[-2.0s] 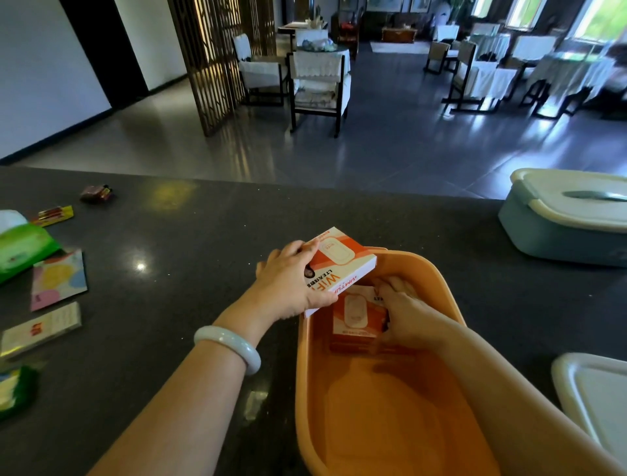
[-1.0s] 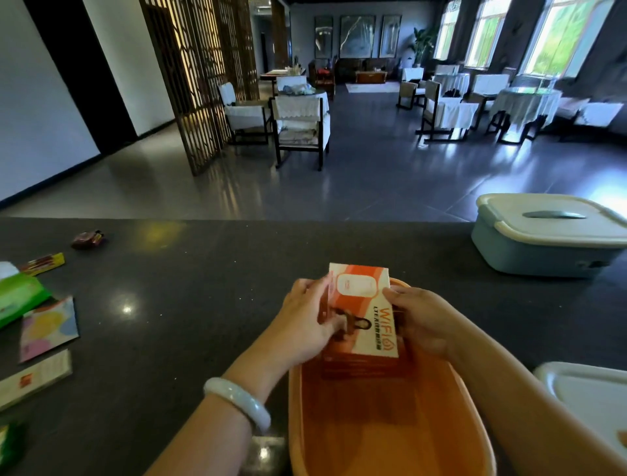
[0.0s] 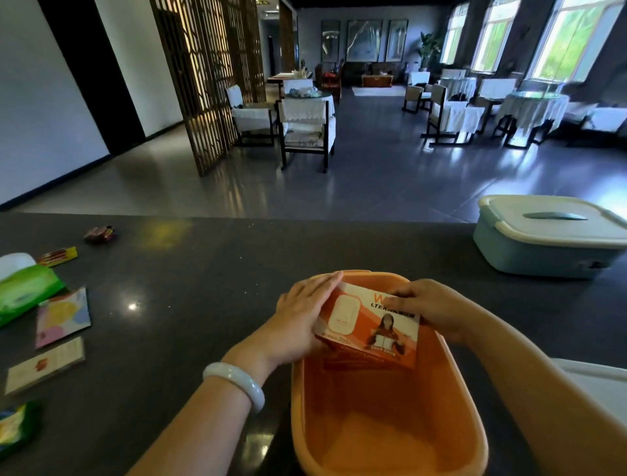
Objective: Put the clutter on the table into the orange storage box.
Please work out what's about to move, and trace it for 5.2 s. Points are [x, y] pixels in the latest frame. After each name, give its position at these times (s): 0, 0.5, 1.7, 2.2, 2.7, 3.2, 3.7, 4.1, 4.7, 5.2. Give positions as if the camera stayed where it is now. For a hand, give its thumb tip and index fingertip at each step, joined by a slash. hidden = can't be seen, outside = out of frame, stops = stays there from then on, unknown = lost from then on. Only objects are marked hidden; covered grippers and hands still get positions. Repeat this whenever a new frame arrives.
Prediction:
orange and white WiFi box: [369, 325] [361, 313] [371, 321] [372, 321] [370, 320] [371, 320] [365, 320] stops
left hand: [348, 345]/[343, 267] [344, 325]/[329, 273] [339, 318]/[356, 295] [343, 320]/[356, 299] [348, 323]/[354, 299] [345, 319]/[352, 302] [345, 336]/[352, 302] [347, 339]/[350, 301] [345, 338]/[349, 302] [345, 340]/[348, 305]
right hand: [383, 301]/[375, 303] [402, 291]/[398, 275] [396, 298]/[399, 268] [401, 299]/[399, 269] [400, 299]/[400, 269] [380, 333]/[394, 267] [373, 334]/[363, 307] [390, 373]/[378, 370] [385, 370]/[372, 362] [382, 383]/[367, 364]

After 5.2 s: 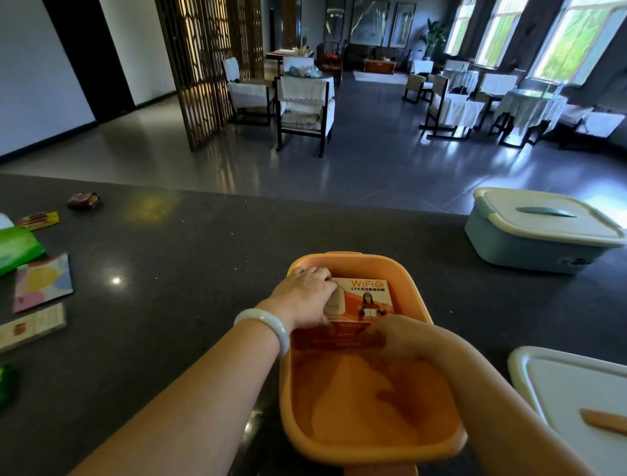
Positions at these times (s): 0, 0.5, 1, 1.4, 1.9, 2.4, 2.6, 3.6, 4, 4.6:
orange and white WiFi box: [357, 302] [358, 302] [357, 302] [356, 301] [353, 300] [343, 304] stops
orange and white WiFi box: [346, 343] [346, 344] [346, 342] [328, 337] [326, 328] stops
green and blue striped lozenge box: [6, 385] [6, 385] [6, 385] [6, 385] [6, 385] [6, 385] [6, 385] [6, 385] [6, 385] outside
small cream carton: [29, 327] [29, 327] [29, 327] [29, 327] [29, 327] [29, 327] [29, 327] [29, 327] [34, 329] [58, 333]
left hand: [335, 319]/[340, 285] [333, 318]/[341, 285] [334, 316]/[340, 284] [334, 309]/[339, 271] [314, 299]/[325, 296] [314, 300]/[327, 296] [315, 300]/[327, 294] [42, 329]/[48, 310] outside outside
right hand: [369, 361]/[356, 343] [362, 359]/[357, 347] [370, 354]/[361, 345] [354, 370]/[319, 347] [353, 357]/[317, 335] [353, 357]/[319, 335] [353, 360]/[320, 337] [96, 307]/[99, 299] [30, 327]/[30, 307] [34, 342]/[39, 309]

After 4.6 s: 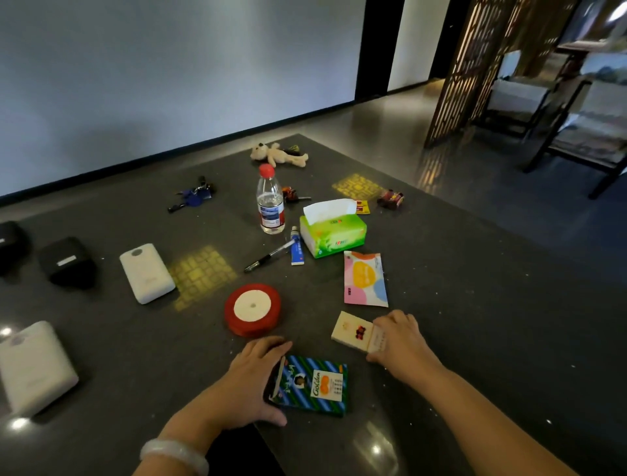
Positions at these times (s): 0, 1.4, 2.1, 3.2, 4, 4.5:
green and blue striped lozenge box: [309, 385] outside outside outside outside outside
small cream carton: [358, 333] hidden outside hidden hidden hidden
left hand: [292, 414]/[292, 336] outside outside outside outside outside
right hand: [365, 353]/[369, 316] outside outside outside outside outside

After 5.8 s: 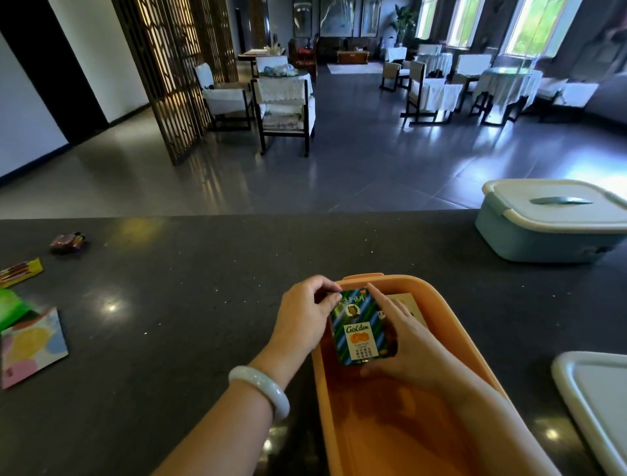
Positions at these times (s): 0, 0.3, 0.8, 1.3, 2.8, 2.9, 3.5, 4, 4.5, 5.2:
green and blue striped lozenge box: [359, 327] [362, 324] [358, 331] [372, 329] [369, 325] [370, 325] [368, 319] stops
small cream carton: [409, 307] [409, 307] [409, 307] [418, 322] [409, 320] stops
green tissue pack: [11, 307] [11, 307] [11, 307] [11, 307] [11, 307] [11, 307] [11, 307] [11, 307] outside [28, 314]
flat pastel patterned packet: [32, 346] [32, 346] [32, 346] [32, 346] [32, 346] [32, 346] [32, 346] [32, 346] [28, 346] [43, 335]
left hand: [340, 291]/[343, 286] [367, 353]/[345, 281] [367, 359]/[353, 292] [378, 356]/[367, 292] [372, 348]/[362, 288] [369, 341]/[358, 283] [206, 363]/[187, 325] [15, 397]/outside outside outside
right hand: [358, 363]/[371, 279] [358, 360]/[374, 280] [360, 355]/[368, 295] [413, 325]/[401, 301] [407, 325]/[396, 294] [401, 315]/[389, 287] [236, 345]/[220, 314] [37, 368]/[39, 341] [18, 349]/[60, 315] [30, 331]/[53, 316]

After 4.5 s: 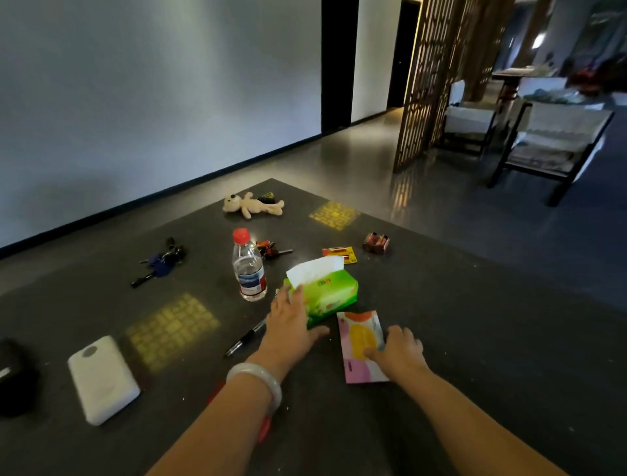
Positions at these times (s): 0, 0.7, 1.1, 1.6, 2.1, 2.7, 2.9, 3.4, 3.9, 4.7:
green tissue pack: [324, 289] [332, 291] [354, 313] [573, 380] hidden hidden hidden hidden hidden hidden
flat pastel patterned packet: [362, 345] [371, 339] [421, 350] outside hidden hidden hidden hidden hidden hidden
left hand: [327, 326]/[300, 280] [324, 315]/[308, 269] [345, 348]/[328, 284] [594, 466]/[549, 338] unknown
right hand: [363, 349]/[390, 328] [370, 333]/[381, 323] [421, 345]/[429, 338] outside unknown

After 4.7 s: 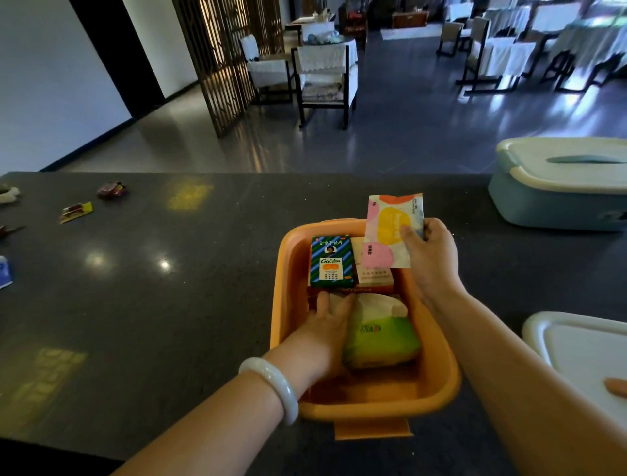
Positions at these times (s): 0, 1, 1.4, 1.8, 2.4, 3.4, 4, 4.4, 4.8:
green tissue pack: [378, 332] [383, 330] [384, 331] [370, 343] stops
flat pastel patterned packet: [393, 231] [391, 231] [390, 232] [380, 246] [364, 311] [371, 325] [375, 324] [378, 321] [379, 321]
left hand: [347, 371]/[361, 289] [379, 371]/[400, 297] [377, 371]/[400, 300] [355, 339]/[359, 275] [353, 296]/[340, 266] [343, 307]/[332, 277] [355, 332]/[367, 298] [364, 337]/[364, 293] [362, 340]/[365, 294]
right hand: [406, 224]/[409, 219] [405, 224]/[409, 220] [404, 224]/[409, 219] [388, 233]/[389, 229] [365, 287]/[353, 278] [385, 252]/[378, 245] stops

